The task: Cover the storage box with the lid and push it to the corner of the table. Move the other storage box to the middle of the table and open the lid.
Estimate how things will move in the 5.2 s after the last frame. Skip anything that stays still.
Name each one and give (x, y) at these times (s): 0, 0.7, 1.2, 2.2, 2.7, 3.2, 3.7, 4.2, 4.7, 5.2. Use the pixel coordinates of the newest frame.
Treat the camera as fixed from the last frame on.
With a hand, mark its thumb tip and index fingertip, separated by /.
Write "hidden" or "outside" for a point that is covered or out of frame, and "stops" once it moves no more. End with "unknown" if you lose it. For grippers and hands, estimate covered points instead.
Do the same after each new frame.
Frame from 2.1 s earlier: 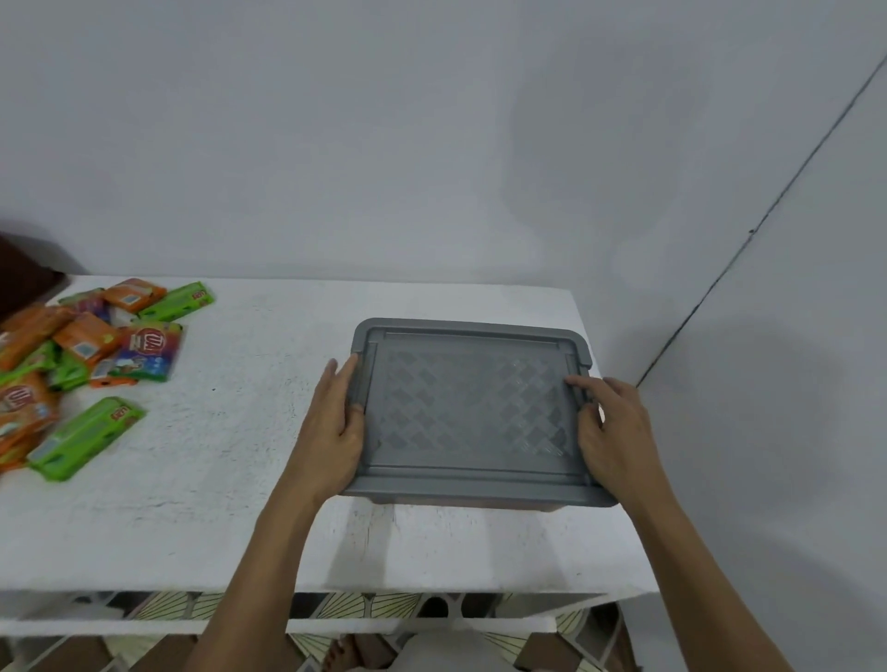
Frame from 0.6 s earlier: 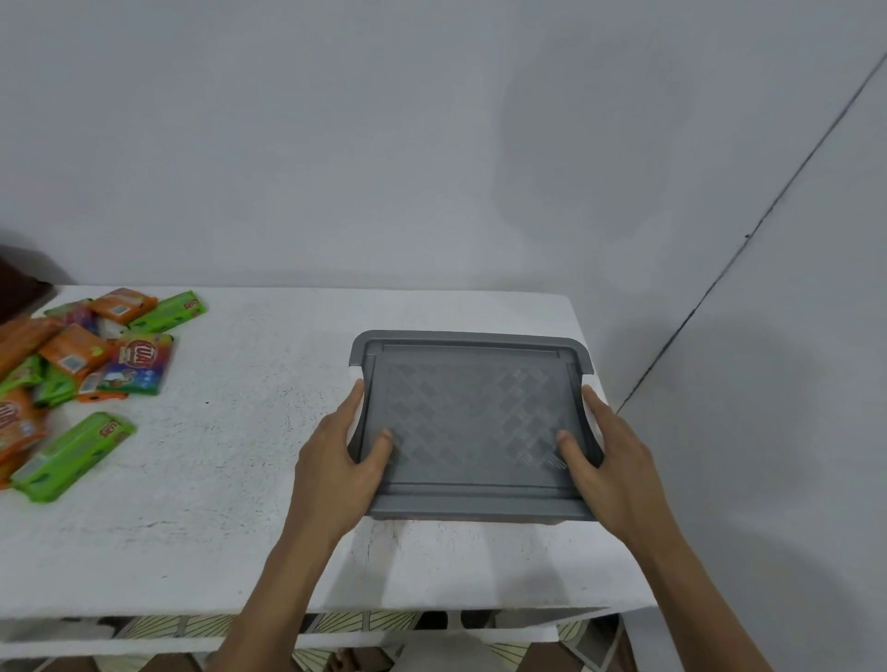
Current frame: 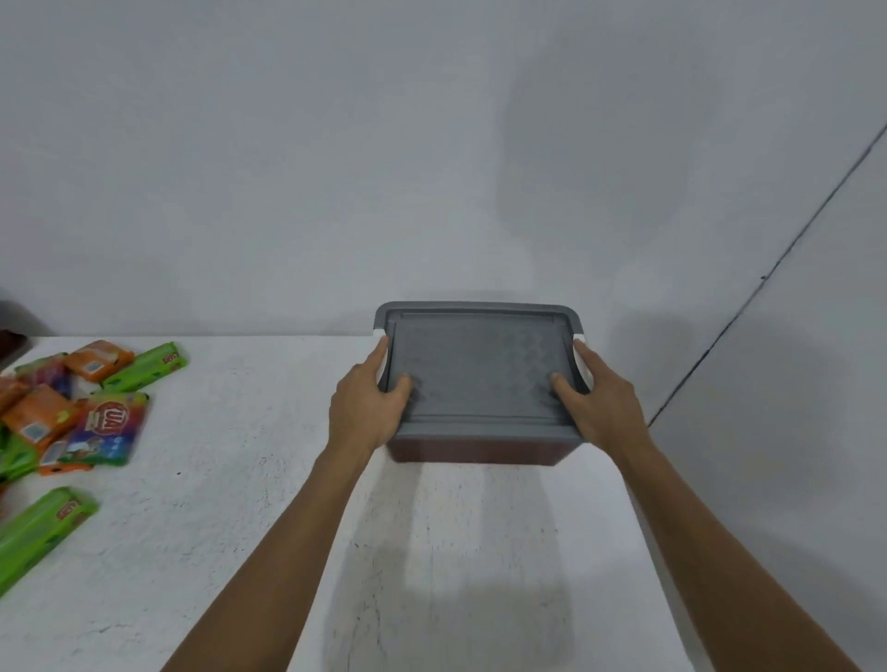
brown storage box with closed gray lid: (480, 382) (483, 332) (484, 335) hidden hidden hidden (484, 337) stops
brown storage box: (10, 346) (10, 346) (10, 346) outside outside outside outside (37, 349) (230, 547) (271, 589)
gray plastic lid: hidden hidden hidden hidden hidden hidden hidden outside (205, 466) (264, 570)
left hand: (407, 365)/(379, 331) (420, 319)/(394, 290) (380, 347)/(361, 333) outside outside outside outside outside (6, 512)/(61, 476) (115, 548)/(105, 500)
right hand: (554, 372)/(580, 338) (549, 320)/(571, 293) (509, 329)/(527, 329) outside outside outside outside (201, 230)/(216, 244) (341, 422)/(342, 399) (380, 534)/(412, 469)

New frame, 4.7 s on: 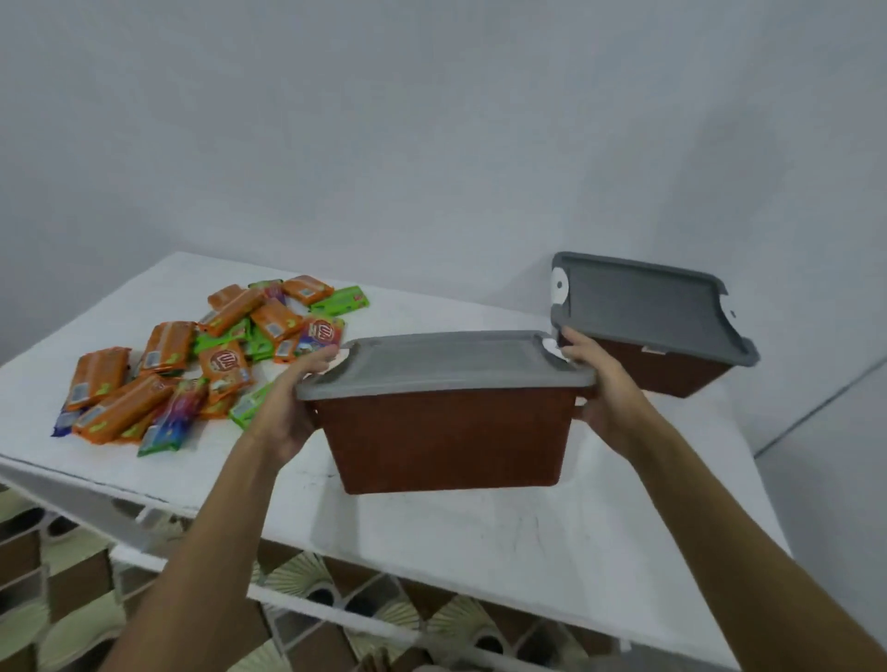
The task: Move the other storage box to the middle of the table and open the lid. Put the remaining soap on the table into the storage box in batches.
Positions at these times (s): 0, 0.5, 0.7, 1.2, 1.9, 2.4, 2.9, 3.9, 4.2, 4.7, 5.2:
brown storage box: (449, 430) (476, 468) (476, 462) (476, 462) (476, 462) (476, 462) (476, 462) (476, 462) (476, 462) (466, 494) (483, 502)
gray plastic lid: (446, 363) (478, 450) (478, 448) (478, 448) (480, 446) (503, 334) (527, 298) (554, 338) (570, 334) stops
left hand: (329, 359)/(344, 350) (385, 404)/(374, 372) (373, 396)/(369, 369) (352, 403)/(376, 418) (369, 404)/(367, 385) (314, 289)/(356, 292) (414, 292)/(417, 241) (484, 323)/(476, 289) (429, 368)/(426, 340) (401, 396)/(402, 348) (343, 381)/(342, 362)
right hand: (562, 348)/(551, 336) (579, 441)/(604, 401) (583, 440)/(602, 399) (616, 456)/(613, 429) (595, 448)/(602, 414) (682, 373)/(649, 344) (632, 327)/(654, 272) (620, 362)/(636, 339) (588, 380)/(594, 364) (557, 425)/(571, 392) (472, 372)/(482, 349)

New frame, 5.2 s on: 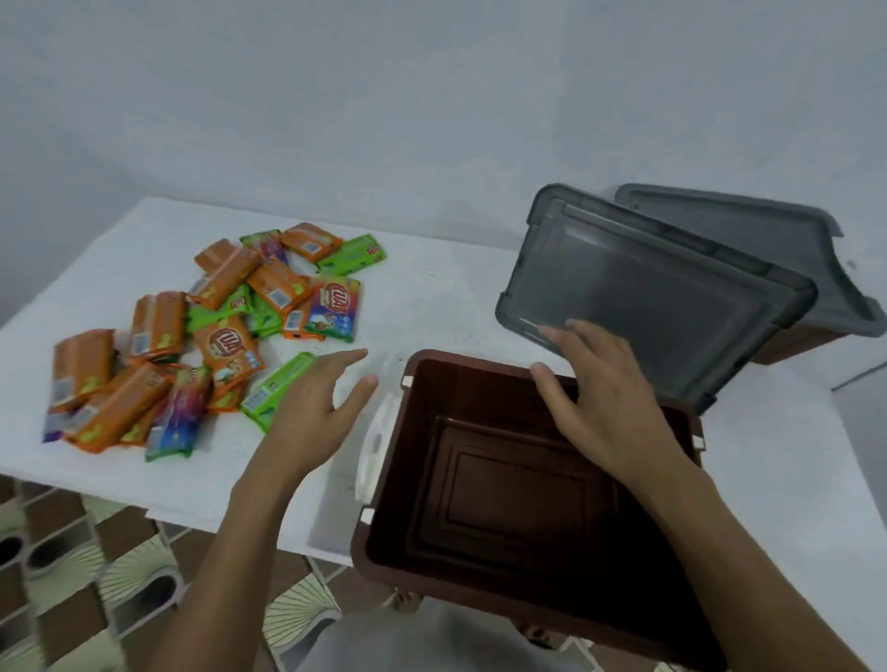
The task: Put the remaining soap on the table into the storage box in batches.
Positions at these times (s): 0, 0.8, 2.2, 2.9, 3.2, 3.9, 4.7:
rainbow soap packet: (333, 308) (328, 305) (470, 273) (494, 441) (470, 444) stops
green soap packet: (276, 388) (304, 380) (343, 302) (422, 344) (425, 347) (478, 365) (555, 458)
left hand: (373, 378)/(369, 349) (314, 393)/(295, 350) (340, 324)/(319, 270) (405, 378)/(399, 323) (407, 377)/(401, 326) (461, 399)/(465, 332) (423, 395)/(437, 352)
right hand: (539, 369)/(547, 335) (326, 345)/(315, 319) (480, 270)/(475, 246) (519, 448)/(502, 420) (492, 447)/(482, 422) (516, 387)/(508, 345) (585, 462)/(571, 434)

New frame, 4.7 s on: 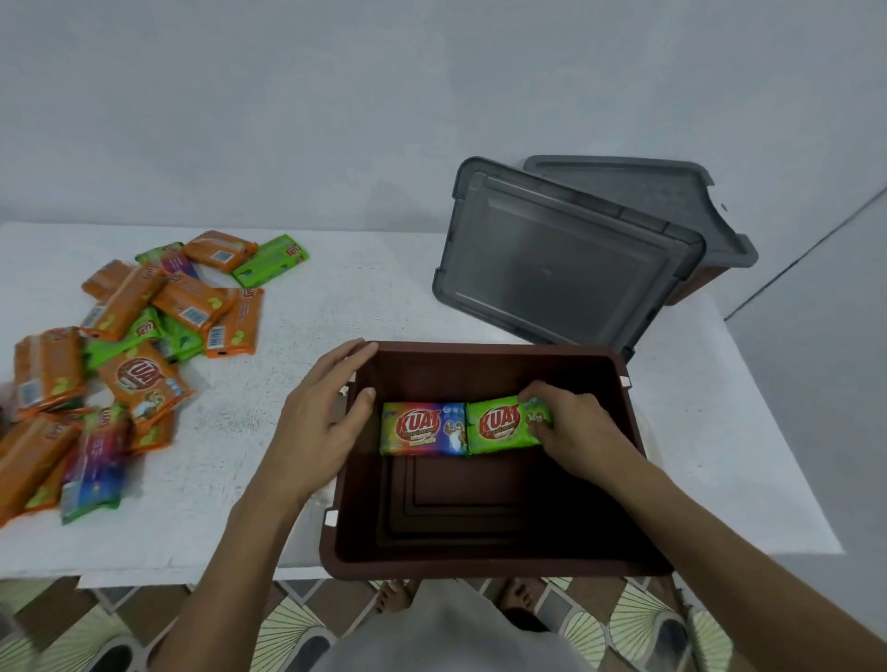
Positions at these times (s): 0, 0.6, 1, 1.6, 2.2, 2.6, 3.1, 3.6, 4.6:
orange soap packet: (220, 249) (220, 249) (220, 249) (209, 248) (240, 236) (290, 242) (382, 269) (437, 397) (422, 427)
orange soap packet: (191, 301) (191, 301) (191, 301) (204, 300) (191, 290) (180, 291) (155, 254) (332, 299) (378, 330)
left hand: (370, 387)/(376, 342) (370, 385)/(375, 344) (237, 339)/(239, 316) (222, 319)/(201, 285) (208, 312)/(224, 276) (191, 332)/(211, 299) (154, 271)/(138, 240) (311, 327)/(287, 294) (349, 325)/(333, 278)
right hand: (534, 420)/(518, 398) (492, 393)/(484, 372) (306, 272)/(297, 255) (209, 272)/(206, 243) (247, 221)/(241, 214) (303, 236)/(284, 230) (410, 272)/(384, 251) (458, 410)/(433, 374) (473, 334)/(469, 309)

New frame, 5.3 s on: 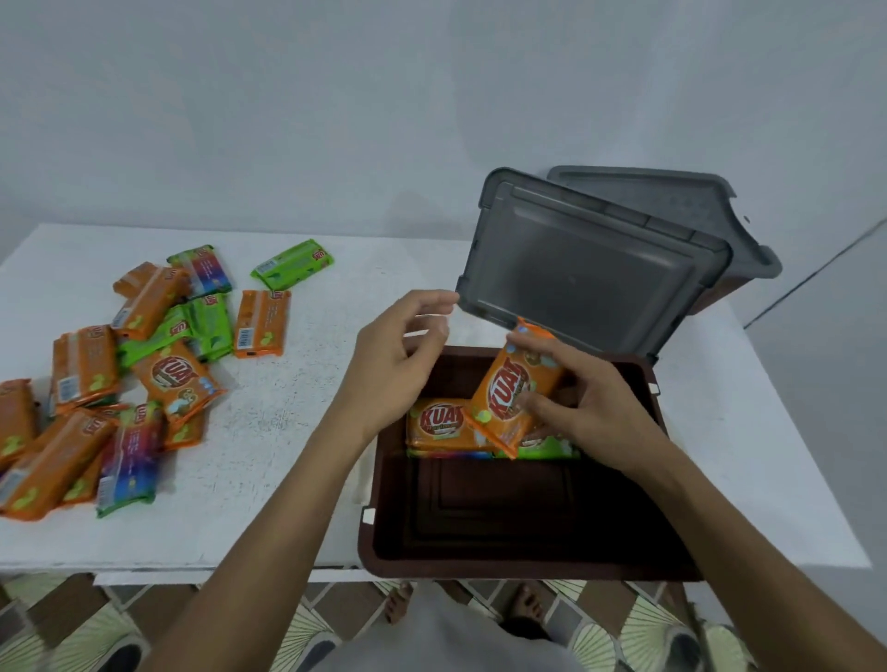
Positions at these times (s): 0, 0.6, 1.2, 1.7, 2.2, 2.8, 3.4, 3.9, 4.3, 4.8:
orange soap packet: (514, 388) (536, 424) (529, 430) stops
orange soap packet: (262, 321) (262, 321) (262, 321) (262, 321) (251, 320) (258, 306) (328, 304) (489, 372) (448, 417) (452, 420)
orange soap packet: (177, 380) (177, 380) (177, 380) (177, 380) (178, 378) (189, 383) (207, 347) (352, 345) (382, 359) (407, 361)
left hand: (442, 322)/(457, 298) (402, 369)/(426, 352) (367, 378)/(393, 356) (184, 379)/(155, 351) (201, 384)/(169, 332) (204, 382)/(180, 336) (192, 337)/(176, 306) (328, 358)/(306, 319) (363, 369)/(339, 328) (389, 368)/(367, 324)
right hand: (523, 390)/(510, 340) (559, 427)/(545, 399) (490, 390)/(490, 360) (265, 341)/(239, 308) (250, 361)/(231, 336) (255, 340)/(244, 334) (341, 300)/(320, 277) (519, 378)/(504, 343) (470, 427)/(461, 389) (487, 384)/(483, 348)

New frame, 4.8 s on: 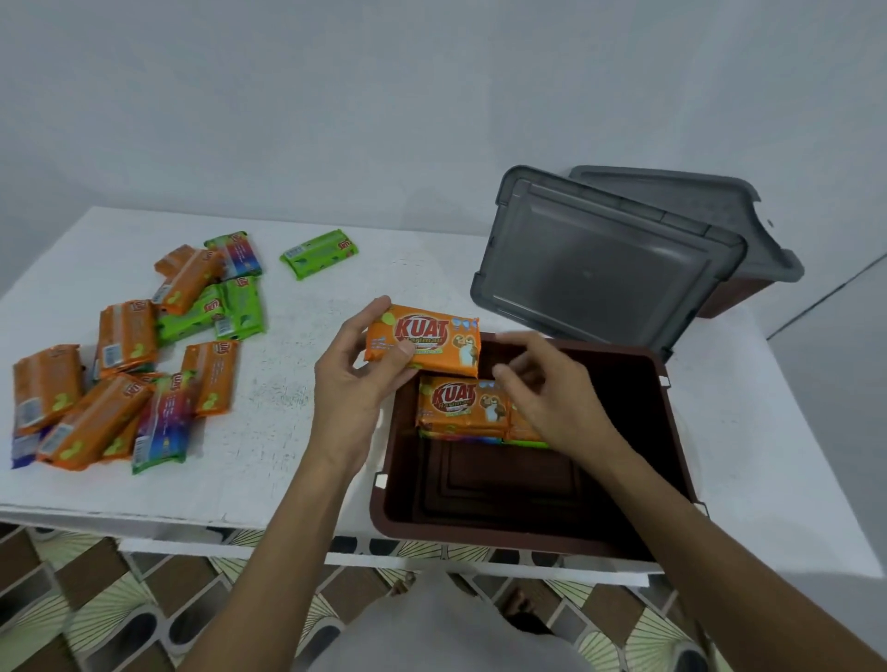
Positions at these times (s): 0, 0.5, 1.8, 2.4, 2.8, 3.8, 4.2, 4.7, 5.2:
orange soap packet: (424, 339) (539, 370) (548, 413) stops
green soap packet: (319, 254) (319, 254) (319, 254) (308, 255) (311, 267) (367, 219) (445, 220) (498, 378) (463, 397)
green soap packet: (240, 306) (240, 306) (240, 306) (236, 289) (249, 294) (293, 282) (311, 251) (405, 301) (434, 322)
left hand: (408, 344)/(388, 302) (447, 356)/(454, 328) (374, 333)/(383, 315) (268, 301)/(237, 289) (256, 324)/(250, 299) (300, 303)/(304, 268) (325, 264)/(313, 234) (385, 327)/(372, 287) (418, 343)/(406, 305)
right hand: (500, 367)/(498, 333) (581, 381)/(566, 345) (434, 282)/(424, 263) (301, 274)/(290, 238) (308, 283)/(295, 248) (385, 230)/(366, 217) (475, 241)/(448, 212) (526, 384)/(502, 364) (484, 391)/(472, 369)

